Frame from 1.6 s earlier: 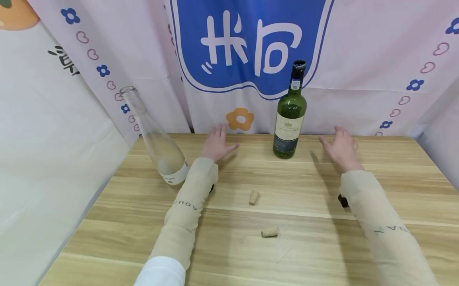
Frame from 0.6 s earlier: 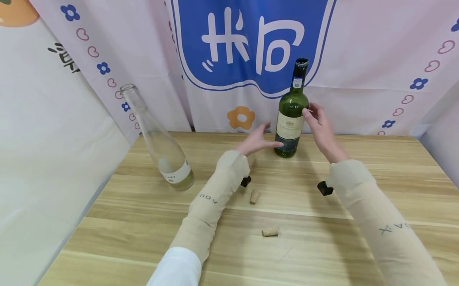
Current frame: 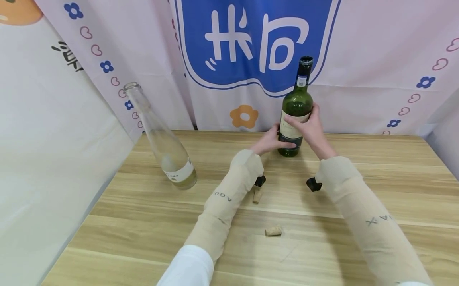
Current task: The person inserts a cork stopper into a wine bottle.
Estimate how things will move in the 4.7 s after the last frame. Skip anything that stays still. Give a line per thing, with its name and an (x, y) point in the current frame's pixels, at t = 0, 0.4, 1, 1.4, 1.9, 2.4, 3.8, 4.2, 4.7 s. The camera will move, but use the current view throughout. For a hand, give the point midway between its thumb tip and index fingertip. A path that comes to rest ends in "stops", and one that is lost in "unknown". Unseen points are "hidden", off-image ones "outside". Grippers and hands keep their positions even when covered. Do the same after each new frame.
green wine bottle: (296, 112) (297, 113) (307, 113) (315, 112) (321, 133) (324, 157) (320, 176) stops
left hand: (284, 134) (287, 135) (296, 139) (301, 142) (304, 165) (303, 185) (299, 203) (280, 217) (273, 229)
right hand: (290, 108) (289, 109) (299, 109) (306, 112) (303, 132) (310, 155) (307, 175) stops

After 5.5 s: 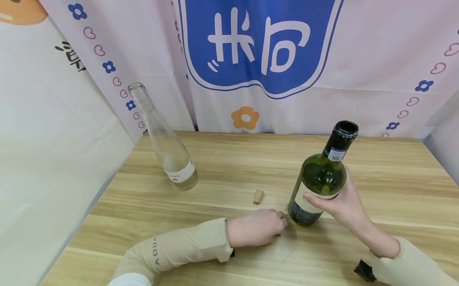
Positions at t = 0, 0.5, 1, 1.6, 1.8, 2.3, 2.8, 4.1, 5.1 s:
cork stopper: hidden hidden (296, 185) (301, 157) (305, 144) (315, 119) (341, 102) (352, 123) (352, 124)
left hand: (272, 230) (278, 210) (290, 186) (299, 159) (304, 147) (314, 121) (339, 106) (351, 123) (352, 125)

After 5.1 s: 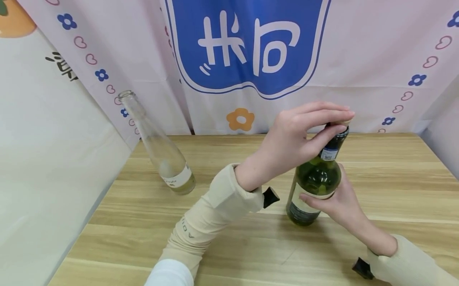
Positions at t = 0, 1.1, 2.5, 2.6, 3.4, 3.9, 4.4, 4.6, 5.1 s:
green wine bottle: (316, 176) (316, 177) (316, 176) (318, 173) (301, 123) (290, 107) (280, 102) (280, 104) (274, 107)
cork stopper: (343, 122) (340, 120) (342, 119) (347, 116) (325, 54) (306, 41) (289, 44) (287, 48) (278, 55)
left hand: (341, 124) (301, 156) (304, 197) (304, 196) (290, 151) (278, 132) (271, 124) (270, 124) (266, 126)
right hand: (304, 177) (304, 176) (304, 176) (304, 173) (286, 125) (278, 107) (272, 102) (271, 103) (267, 106)

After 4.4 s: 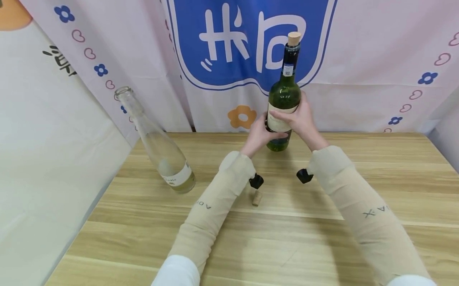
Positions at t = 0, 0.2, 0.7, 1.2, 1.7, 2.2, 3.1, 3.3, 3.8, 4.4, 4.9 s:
green wine bottle: (284, 100) (283, 102) (278, 105) stops
cork stopper: (294, 39) (293, 43) (282, 50) stops
left hand: (274, 122) (273, 123) (269, 124) (260, 141) (249, 161) (232, 173) (169, 162) (149, 153) (140, 138) (156, 137) (159, 137)
right hand: (275, 100) (274, 101) (270, 104) (273, 118) (275, 147) (257, 158) (188, 159) (181, 158) (170, 159) (164, 160) (166, 162)

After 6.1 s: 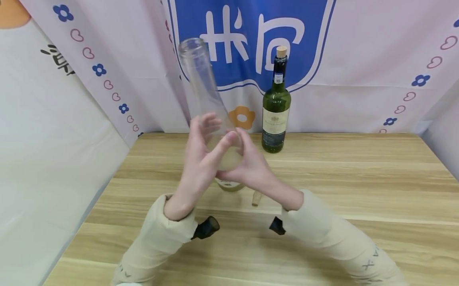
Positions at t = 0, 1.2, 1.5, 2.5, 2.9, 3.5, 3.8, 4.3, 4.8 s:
clear glass bottle: (214, 127) (308, 145) (311, 151) (313, 160) stops
left hand: (219, 125) (305, 143) (309, 150) (302, 167) (268, 187) (254, 196) (253, 197) (255, 195) (262, 176)
right hand: (215, 152) (289, 166) (290, 172) (292, 178) stops

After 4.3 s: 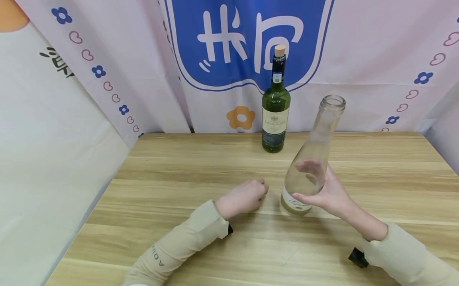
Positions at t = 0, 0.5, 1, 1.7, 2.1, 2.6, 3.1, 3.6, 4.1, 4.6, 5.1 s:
cork stopper: hidden hidden (280, 153) (301, 108) (311, 86) (335, 81) (338, 91) (339, 93) (340, 93) (338, 92) (336, 94)
left hand: (254, 196) (261, 177) (278, 152) (299, 109) (310, 88) (335, 83) (340, 92) (339, 95) (339, 94) (334, 92) (298, 118)

